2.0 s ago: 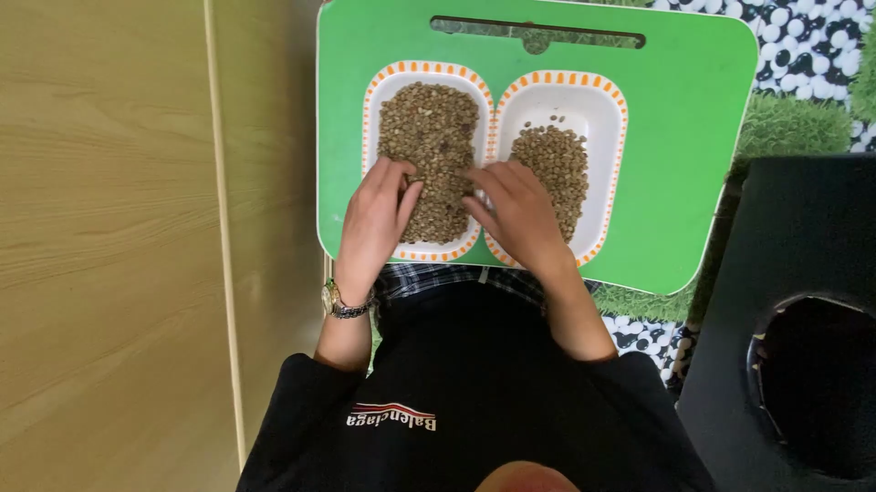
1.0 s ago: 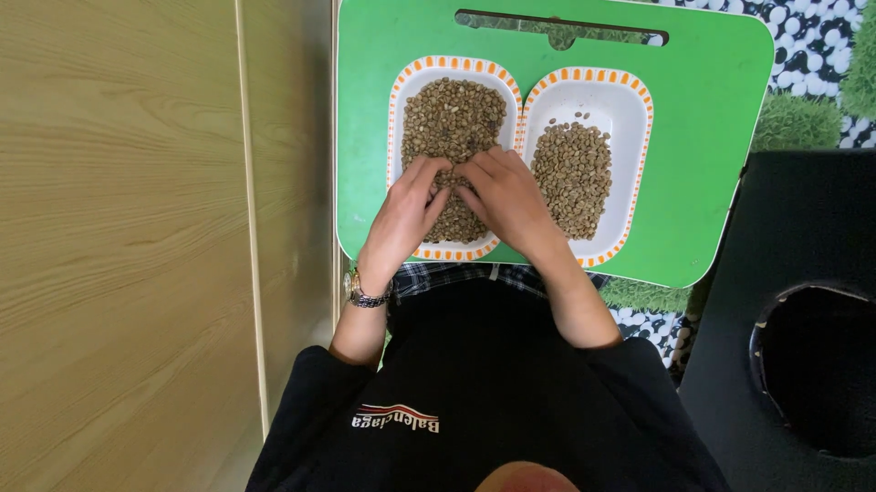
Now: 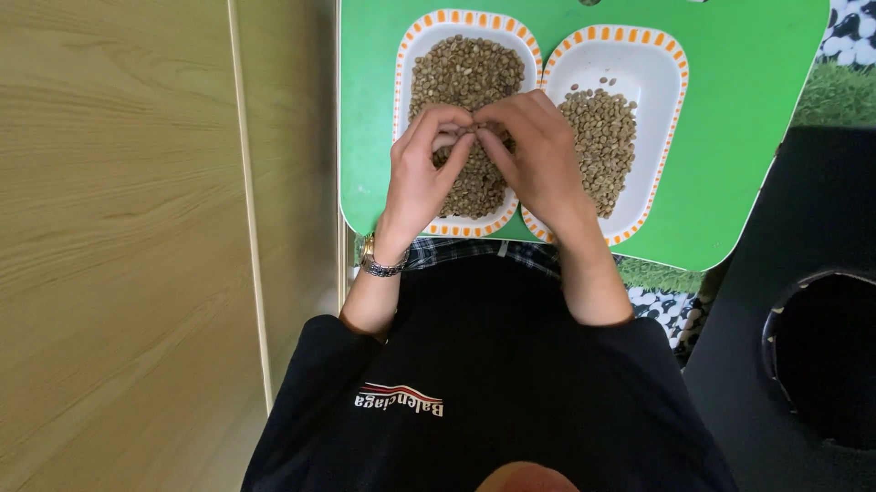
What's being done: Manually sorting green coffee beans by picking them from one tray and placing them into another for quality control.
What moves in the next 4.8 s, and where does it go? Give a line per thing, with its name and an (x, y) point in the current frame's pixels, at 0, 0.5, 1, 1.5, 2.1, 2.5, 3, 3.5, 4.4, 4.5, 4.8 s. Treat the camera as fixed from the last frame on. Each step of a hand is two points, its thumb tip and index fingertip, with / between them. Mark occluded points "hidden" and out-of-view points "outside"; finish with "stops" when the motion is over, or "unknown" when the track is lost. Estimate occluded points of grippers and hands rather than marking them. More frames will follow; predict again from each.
pinch of green coffee beans: (467, 130) (474, 129) (493, 132) (566, 167) (606, 182) (569, 172) hidden hidden hidden hidden hidden
left hand: (466, 133)/(471, 118) (470, 130)/(475, 123) (489, 134)/(493, 132) (562, 172)/(571, 169) (594, 184)/(619, 176) (544, 177)/(569, 169) (453, 160)/(447, 129) (454, 157)/(462, 133) (453, 140)/(461, 119) stops
right hand: (483, 122)/(474, 114) (483, 127)/(478, 119) (500, 131)/(495, 123) (571, 167)/(572, 162) (603, 179)/(608, 173) (574, 172)/(577, 163) (475, 153)/(480, 123) (471, 149)/(462, 122) (468, 132)/(464, 114) stops

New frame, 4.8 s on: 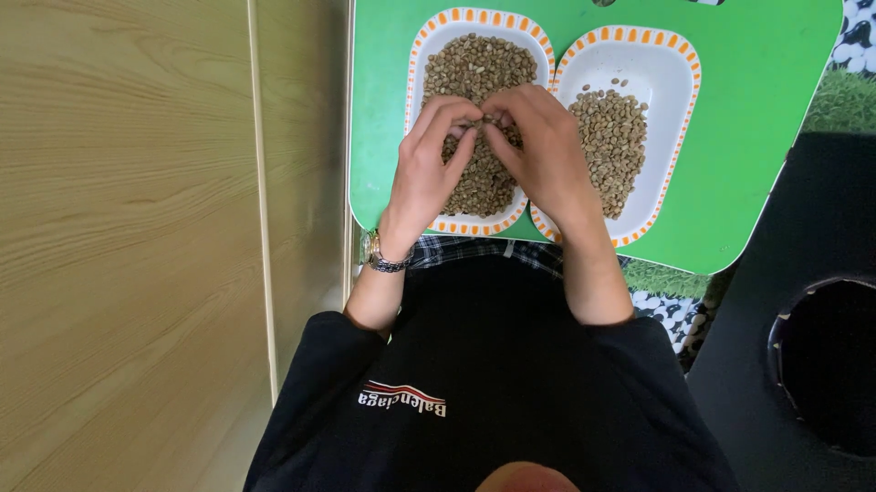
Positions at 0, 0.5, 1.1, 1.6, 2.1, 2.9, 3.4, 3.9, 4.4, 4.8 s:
pinch of green coffee beans: (480, 122) (483, 125) (486, 130) (486, 131) (497, 128) (586, 161) hidden hidden hidden hidden
left hand: (473, 135)/(479, 114) (476, 139)/(480, 119) (478, 136)/(479, 119) (480, 139)/(480, 120) (455, 110)/(474, 101) (513, 121)/(533, 91) (631, 172)/(650, 160) (618, 263)/(646, 249) (541, 356)/(558, 338) (502, 369)/(521, 353)
right hand: (487, 131)/(484, 111) (488, 134)/(483, 111) (495, 130)/(490, 116) (493, 132)/(491, 122) (503, 131)/(502, 124) (585, 165)/(587, 155) (623, 205)/(629, 195) (623, 264)/(631, 259) (575, 355)/(581, 353) (554, 374)/(558, 372)

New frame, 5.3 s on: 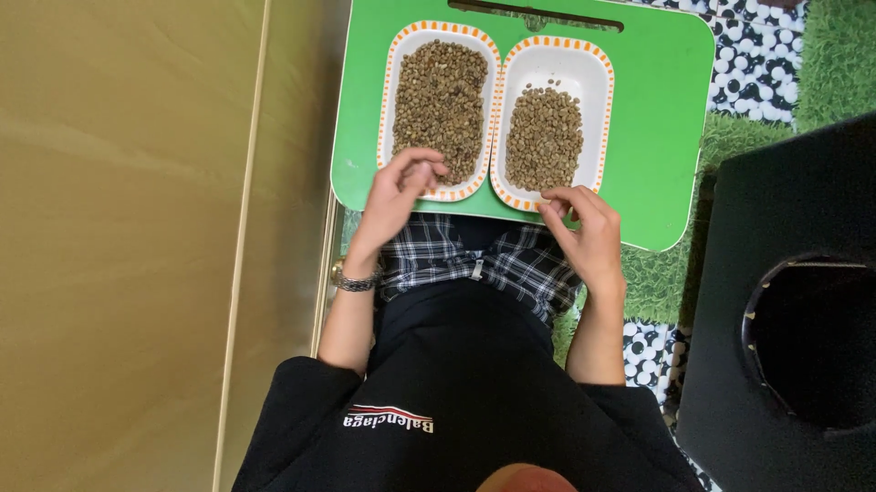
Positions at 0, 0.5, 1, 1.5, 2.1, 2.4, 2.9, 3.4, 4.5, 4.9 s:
pinch of green coffee beans: hidden hidden hidden hidden hidden hidden (449, 62) (461, 74) (453, 99) (449, 96)
left hand: (428, 167)/(444, 157) (436, 65)/(435, 34) (439, 35)/(445, 18) (433, 29)/(438, 26) (423, 34)/(439, 26) (431, 28)/(443, 27) (447, 64)/(454, 61) (453, 71)/(462, 66) (450, 90)/(452, 84) (447, 95)/(450, 90)
right hand: (542, 206)/(545, 198) (515, 111)/(521, 83) (490, 79)/(498, 60) (499, 67)/(500, 50) (497, 73)/(501, 56) (493, 76)/(496, 59) (467, 77)/(472, 66) (463, 83)/(467, 81) (459, 109)/(462, 108) (451, 100)/(458, 93)

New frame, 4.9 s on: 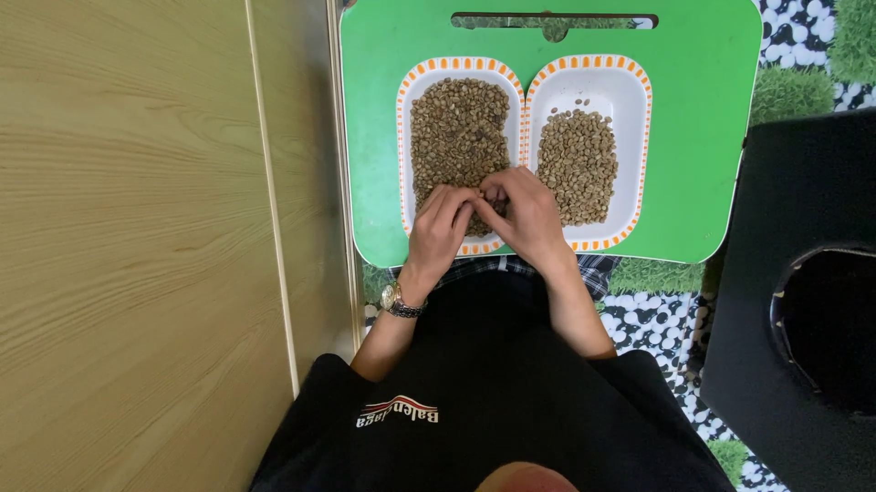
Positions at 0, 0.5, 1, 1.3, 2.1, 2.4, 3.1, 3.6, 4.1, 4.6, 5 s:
left hand: (473, 197)/(477, 199) (474, 195)/(477, 198) (477, 195)/(481, 196) (477, 199)/(477, 200) (473, 197)/(478, 193) (477, 197)/(485, 181) (536, 216)/(551, 207) (432, 228)/(420, 212) (448, 219)/(436, 183) (441, 210)/(440, 181) (445, 203)/(440, 189)
right hand: (477, 196)/(484, 189) (480, 196)/(481, 191) (559, 167)/(564, 169) (485, 196)/(485, 191) (580, 162)/(581, 161) (517, 187)/(522, 187) (529, 217)/(530, 213) (595, 168)/(601, 156) (559, 169)/(549, 129) (483, 192)/(467, 177) (473, 187)/(465, 176)

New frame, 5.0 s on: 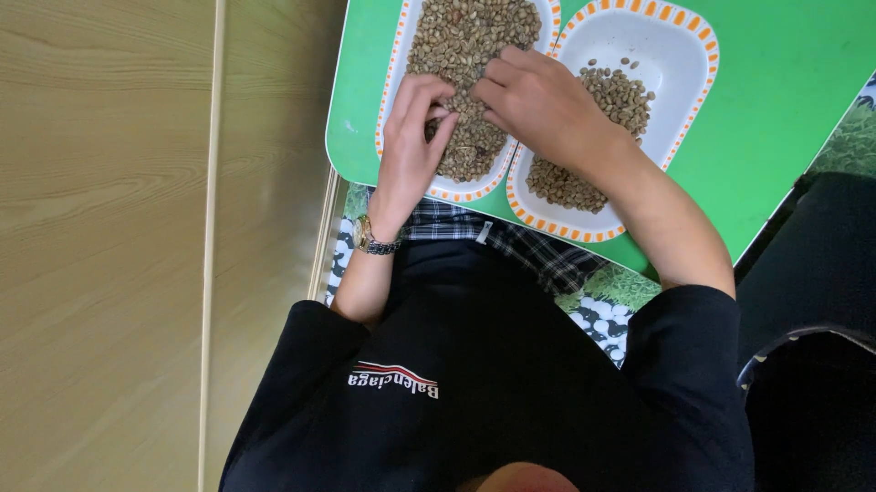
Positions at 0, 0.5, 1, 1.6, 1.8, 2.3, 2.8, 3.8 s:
left hand: (455, 116)/(454, 93) (457, 112)/(458, 93) (459, 103)/(466, 97) (460, 105)/(469, 103) (459, 104)/(468, 102) (459, 104)/(468, 102) (517, 141)/(529, 128) (462, 116)/(451, 94)
right hand: (491, 111)/(487, 93) (485, 104)/(490, 93) (481, 102)/(488, 90) (480, 103)/(480, 95) (481, 102)/(482, 95) (537, 98)/(540, 91) (589, 98)/(611, 80) (496, 134)/(508, 99)

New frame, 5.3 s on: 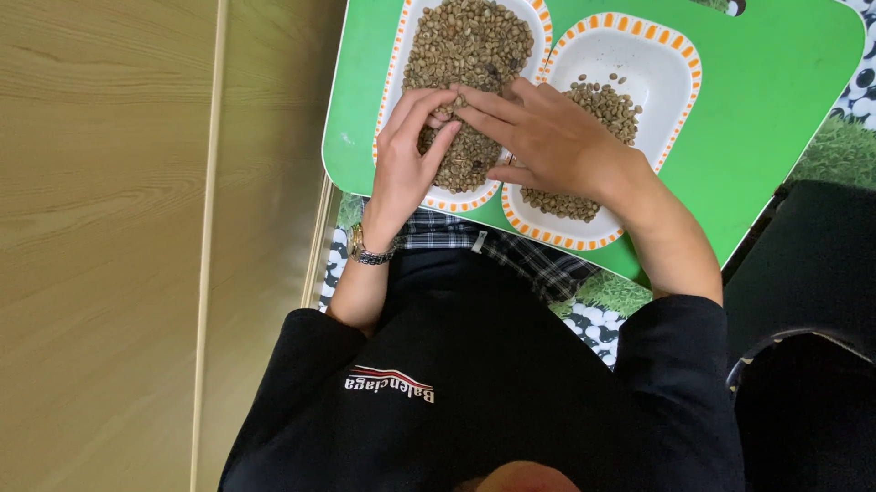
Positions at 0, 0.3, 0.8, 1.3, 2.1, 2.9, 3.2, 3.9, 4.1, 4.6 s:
pinch of green coffee beans: (450, 108) (447, 97) (454, 83) (487, 81) (620, 105) hidden hidden hidden hidden hidden
left hand: (458, 127)/(457, 96) (450, 108)/(451, 83) (446, 89)/(455, 59) (468, 86)/(475, 58) (560, 98)/(579, 77) (527, 131)/(548, 114) (459, 83)/(452, 57) (461, 70)/(473, 55) (458, 66)/(468, 42) (455, 80)/(465, 50)
right hand: (491, 176)/(464, 106) (488, 165)/(455, 102) (466, 157)/(456, 90) (471, 153)/(482, 82) (593, 168)/(621, 106) (584, 111)/(590, 81) (499, 102)/(511, 60) (479, 86)/(480, 66) (486, 69)/(490, 47) (488, 92)/(490, 61)

